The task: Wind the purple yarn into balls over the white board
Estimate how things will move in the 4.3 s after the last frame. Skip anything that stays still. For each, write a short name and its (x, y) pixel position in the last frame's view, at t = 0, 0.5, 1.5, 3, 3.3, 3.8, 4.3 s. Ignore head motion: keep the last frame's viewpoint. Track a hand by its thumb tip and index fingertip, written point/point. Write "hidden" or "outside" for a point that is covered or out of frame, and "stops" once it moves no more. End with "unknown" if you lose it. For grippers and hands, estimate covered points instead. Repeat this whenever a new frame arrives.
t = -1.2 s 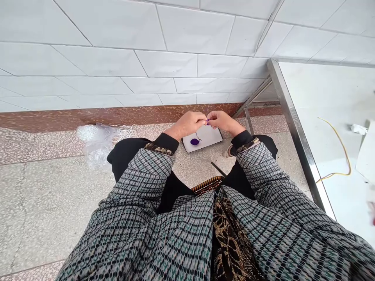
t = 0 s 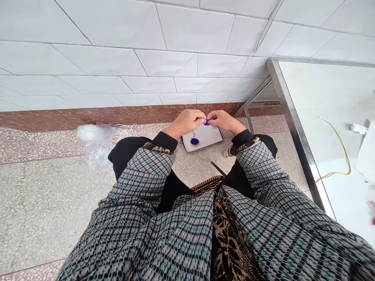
purple yarn ball: (207, 122) (207, 115) (206, 119) (205, 116) (209, 109) (203, 120) (203, 124)
left hand: (203, 120)/(204, 125) (206, 131)/(205, 136) (200, 122)/(199, 126) (203, 118)/(201, 120) (201, 115)/(204, 118) (196, 114)/(199, 117) (197, 114)/(200, 118)
right hand: (206, 125)/(208, 121) (206, 118)/(210, 115) (202, 121)/(207, 117) (201, 118)/(204, 115) (204, 110)/(210, 109) (201, 124)/(204, 119) (202, 128)/(204, 123)

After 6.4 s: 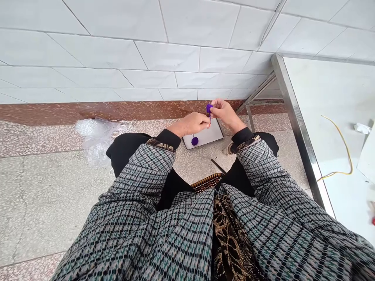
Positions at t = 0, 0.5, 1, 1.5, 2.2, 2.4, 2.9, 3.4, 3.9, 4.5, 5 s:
purple yarn ball: (209, 108) (208, 110) (209, 111) (207, 120) (204, 124) (207, 113) (207, 107) (205, 112) (211, 105) (209, 109) (210, 105)
left hand: (207, 126)/(206, 130) (200, 116)/(201, 120) (198, 111)/(199, 115) (202, 115)/(204, 120) (200, 115)/(202, 119) (200, 111)/(204, 111) (202, 111)/(203, 113) (201, 115)/(201, 117) (205, 117)/(208, 121) (206, 122)/(207, 127) (205, 121)/(206, 125)
right hand: (205, 110)/(211, 106) (202, 111)/(207, 108) (203, 114)/(207, 110) (205, 124)/(206, 118) (206, 128)/(204, 123) (202, 116)/(206, 112) (200, 107)/(209, 104) (199, 113)/(206, 110) (207, 107)/(211, 106) (206, 111)/(210, 108) (205, 107)/(211, 105)

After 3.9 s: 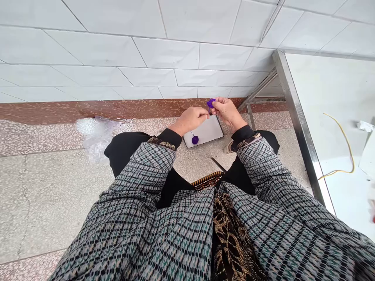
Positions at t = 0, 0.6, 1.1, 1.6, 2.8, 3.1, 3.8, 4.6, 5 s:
purple yarn ball: (211, 103) (209, 107) (210, 103) (209, 103) (203, 94) (197, 107) (202, 111) (200, 115) (202, 105)
left hand: (206, 116)/(208, 119) (206, 120)/(207, 125) (205, 119)/(206, 123) (205, 119)/(206, 125) (199, 112)/(199, 117) (194, 103)/(195, 109) (200, 110)/(200, 116) (197, 110)/(198, 115) (202, 114)/(200, 119)
right hand: (207, 105)/(211, 104) (206, 109)/(210, 106) (205, 104)/(211, 103) (203, 103)/(210, 103) (198, 96)/(206, 93) (197, 110)/(199, 105) (202, 115)/(202, 109) (201, 120)/(202, 115) (198, 107)/(205, 103)

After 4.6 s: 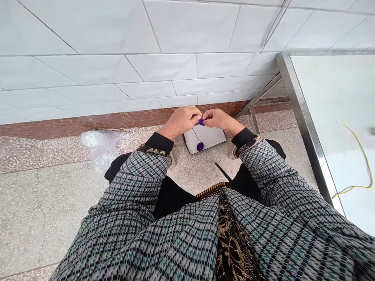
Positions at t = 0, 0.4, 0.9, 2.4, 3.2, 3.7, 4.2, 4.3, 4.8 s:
purple yarn ball: (202, 122) (204, 112) (204, 119) (203, 116) (205, 108) (203, 121) (207, 109) (207, 112) (205, 108)
left hand: (199, 117)/(200, 121) (203, 120)/(202, 125) (201, 117)/(202, 121) (198, 114)/(199, 119) (204, 121)/(203, 125) (199, 117)/(200, 122) (205, 127)/(203, 132) (205, 125)/(203, 130) (203, 121)/(202, 125)
right hand: (203, 126)/(203, 122) (199, 114)/(206, 110) (203, 124)/(202, 119) (199, 120)/(204, 114) (200, 113)/(207, 107) (205, 126)/(202, 120) (202, 112)/(208, 107) (204, 116)/(207, 110) (198, 114)/(207, 108)

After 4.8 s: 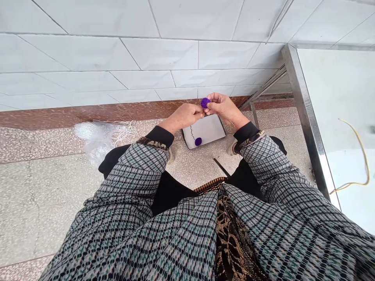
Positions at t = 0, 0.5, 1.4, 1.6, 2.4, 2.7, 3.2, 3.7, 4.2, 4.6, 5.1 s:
purple yarn ball: (205, 102) (201, 115) (202, 110) (206, 104) (206, 105) (202, 112) (207, 106) (203, 109) (204, 110) (207, 107) (205, 104)
left hand: (203, 115)/(202, 120) (197, 107)/(197, 112) (199, 110)/(198, 114) (203, 121)/(203, 126) (205, 119)/(204, 124) (199, 107)/(198, 112) (205, 117)/(204, 123) (202, 113)/(200, 117) (198, 108)/(200, 113) (206, 119)/(205, 124) unknown
right hand: (198, 108)/(207, 102) (199, 120)/(202, 112) (199, 116)/(202, 109) (201, 109)/(208, 103) (201, 109)/(208, 104) (199, 117)/(202, 110) (204, 112)/(208, 103) (197, 111)/(203, 107) (200, 115)/(205, 108) (204, 112)/(209, 105) (199, 108)/(203, 101)

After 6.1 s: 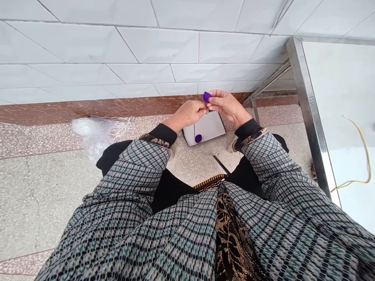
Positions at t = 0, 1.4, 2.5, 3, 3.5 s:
purple yarn ball: (207, 97) (207, 97) (208, 97) (208, 98) (204, 112)
purple yarn ball: (198, 138) (198, 138) (198, 128) (193, 135) (193, 135)
left hand: (206, 111)/(206, 116) (202, 108)/(204, 113) (206, 116)/(205, 121) (200, 105)/(200, 110) (199, 106)/(201, 110)
right hand: (200, 101)/(208, 97) (199, 102)/(208, 95) (200, 100)/(210, 96) (199, 104)/(207, 98) (202, 117)/(205, 108)

